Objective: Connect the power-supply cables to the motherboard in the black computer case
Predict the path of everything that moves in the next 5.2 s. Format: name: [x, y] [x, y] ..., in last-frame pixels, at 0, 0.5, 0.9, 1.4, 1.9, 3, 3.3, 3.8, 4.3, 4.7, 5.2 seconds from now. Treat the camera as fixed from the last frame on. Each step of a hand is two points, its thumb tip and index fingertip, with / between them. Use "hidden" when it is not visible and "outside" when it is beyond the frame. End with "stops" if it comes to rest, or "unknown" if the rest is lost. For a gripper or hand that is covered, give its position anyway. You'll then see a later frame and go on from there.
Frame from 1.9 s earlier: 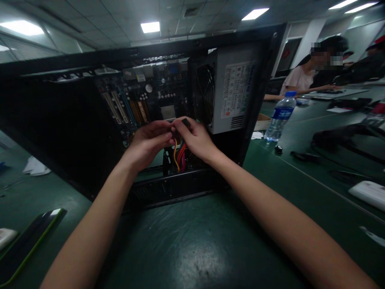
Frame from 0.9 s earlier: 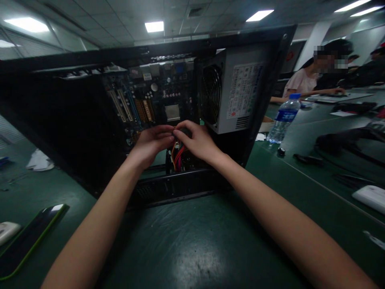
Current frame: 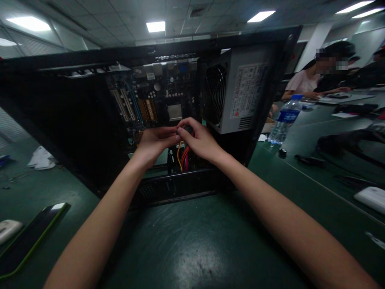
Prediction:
multicolored power cable bundle with black connector: [183, 149] [185, 148] [187, 147] [192, 147] [194, 147] [188, 156] [180, 157] [178, 157] [180, 157] [179, 154] [180, 152]
left hand: [185, 138]/[181, 131] [186, 138]/[183, 130] [185, 138]/[184, 128] [189, 143]/[186, 133] [190, 146]/[185, 133] [185, 146]/[179, 157] [175, 151]/[171, 161] [173, 149]/[171, 158] [174, 148]/[169, 151] [175, 146]/[170, 150] [179, 143]/[172, 154]
right hand: [177, 129]/[177, 130] [179, 126]/[178, 127] [180, 121]/[180, 127] [186, 115]/[182, 132] [190, 114]/[180, 131] [180, 133]/[178, 129] [179, 144]/[182, 143] [178, 143]/[181, 143] [178, 143]/[180, 145] [179, 142]/[179, 143] [183, 136]/[181, 135]

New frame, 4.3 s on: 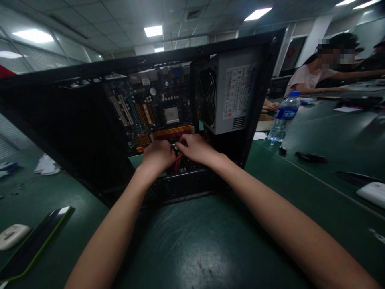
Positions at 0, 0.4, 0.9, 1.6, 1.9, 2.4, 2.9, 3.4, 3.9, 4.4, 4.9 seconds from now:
left hand: [173, 150]/[169, 153] [173, 148]/[169, 152] [177, 145]/[171, 156] [178, 155]/[173, 162] [178, 155]/[172, 162] [176, 154]/[171, 161] [176, 153]/[171, 161] [177, 154]/[173, 159] [177, 154]/[173, 160] [175, 153]/[172, 149] [175, 153]/[172, 152]
right hand: [176, 144]/[179, 146] [177, 143]/[178, 144] [181, 137]/[179, 136] [187, 143]/[185, 146] [187, 144]/[185, 146] [186, 144]/[184, 145] [186, 145]/[186, 148] stops

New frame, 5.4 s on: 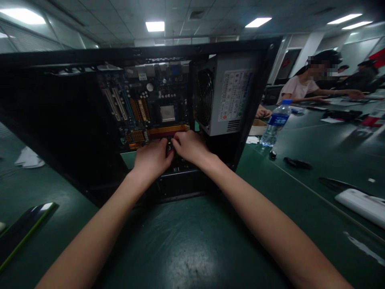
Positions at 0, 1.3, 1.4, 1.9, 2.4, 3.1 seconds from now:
multicolored power cable bundle with black connector: [171, 151] [172, 167] [171, 167] [177, 154] [177, 162] [175, 155]
left hand: [170, 152]/[166, 149] [167, 154]/[173, 148] [166, 154]/[172, 148] [172, 166]/[179, 164] [181, 172]/[180, 173] [181, 161]/[181, 162]
right hand: [173, 140]/[175, 144] [167, 150]/[167, 153] [167, 150]/[167, 153] [172, 163]/[175, 171] [175, 170]/[181, 171] [172, 157]/[183, 163]

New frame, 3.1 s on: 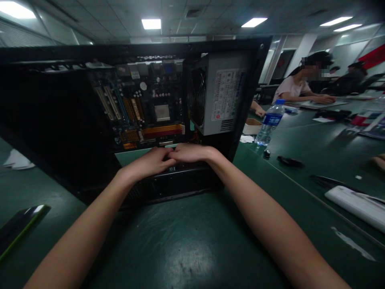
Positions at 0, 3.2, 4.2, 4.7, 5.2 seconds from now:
multicolored power cable bundle with black connector: [170, 154] [163, 138] [166, 179] [155, 170] [155, 145]
left hand: [176, 160]/[176, 161] [153, 133]/[160, 117] [161, 191]/[167, 189] [156, 192]/[158, 183] [154, 156]/[161, 142]

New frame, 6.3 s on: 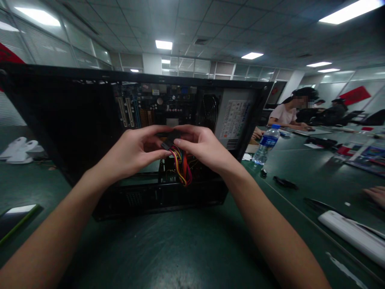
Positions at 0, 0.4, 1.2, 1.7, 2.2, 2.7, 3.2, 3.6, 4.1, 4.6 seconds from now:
multicolored power cable bundle with black connector: [179, 158] [181, 160] [183, 162] [181, 155] [170, 162] [168, 165] [169, 164] [171, 162] [174, 163] [174, 163]
left hand: [174, 155]/[175, 132] [175, 159]/[176, 134] [175, 159]/[176, 137] [176, 149]/[174, 156] [169, 155]/[164, 164] [165, 159]/[162, 165] [166, 157]/[160, 159] [166, 156]/[162, 159] [173, 165]/[169, 175] [170, 167]/[166, 176]
right hand: [171, 143]/[166, 132] [170, 152]/[160, 142] [169, 153]/[162, 148] [169, 138]/[173, 126] [174, 147]/[177, 145] [176, 154]/[176, 155] [175, 153]/[176, 154] [176, 152]/[173, 152] [176, 148]/[177, 147] [181, 157]/[179, 160]

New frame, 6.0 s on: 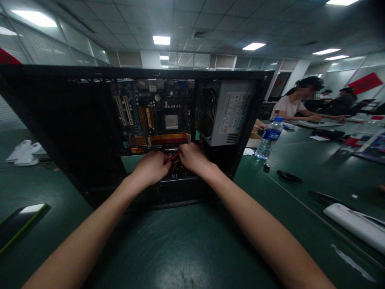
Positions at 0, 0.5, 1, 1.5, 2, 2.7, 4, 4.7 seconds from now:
left hand: [170, 163]/[168, 171] [170, 163]/[167, 171] [170, 163]/[167, 170] [170, 163]/[168, 169] [170, 161]/[167, 167] [171, 160]/[168, 159] [171, 161]/[169, 151] [171, 163]/[170, 155]
right hand: [181, 153]/[180, 155] [181, 152]/[180, 155] [182, 152]/[180, 155] [182, 152]/[181, 155] [181, 152]/[181, 155] [181, 151]/[181, 154] [172, 145]/[174, 152] [172, 148]/[174, 153]

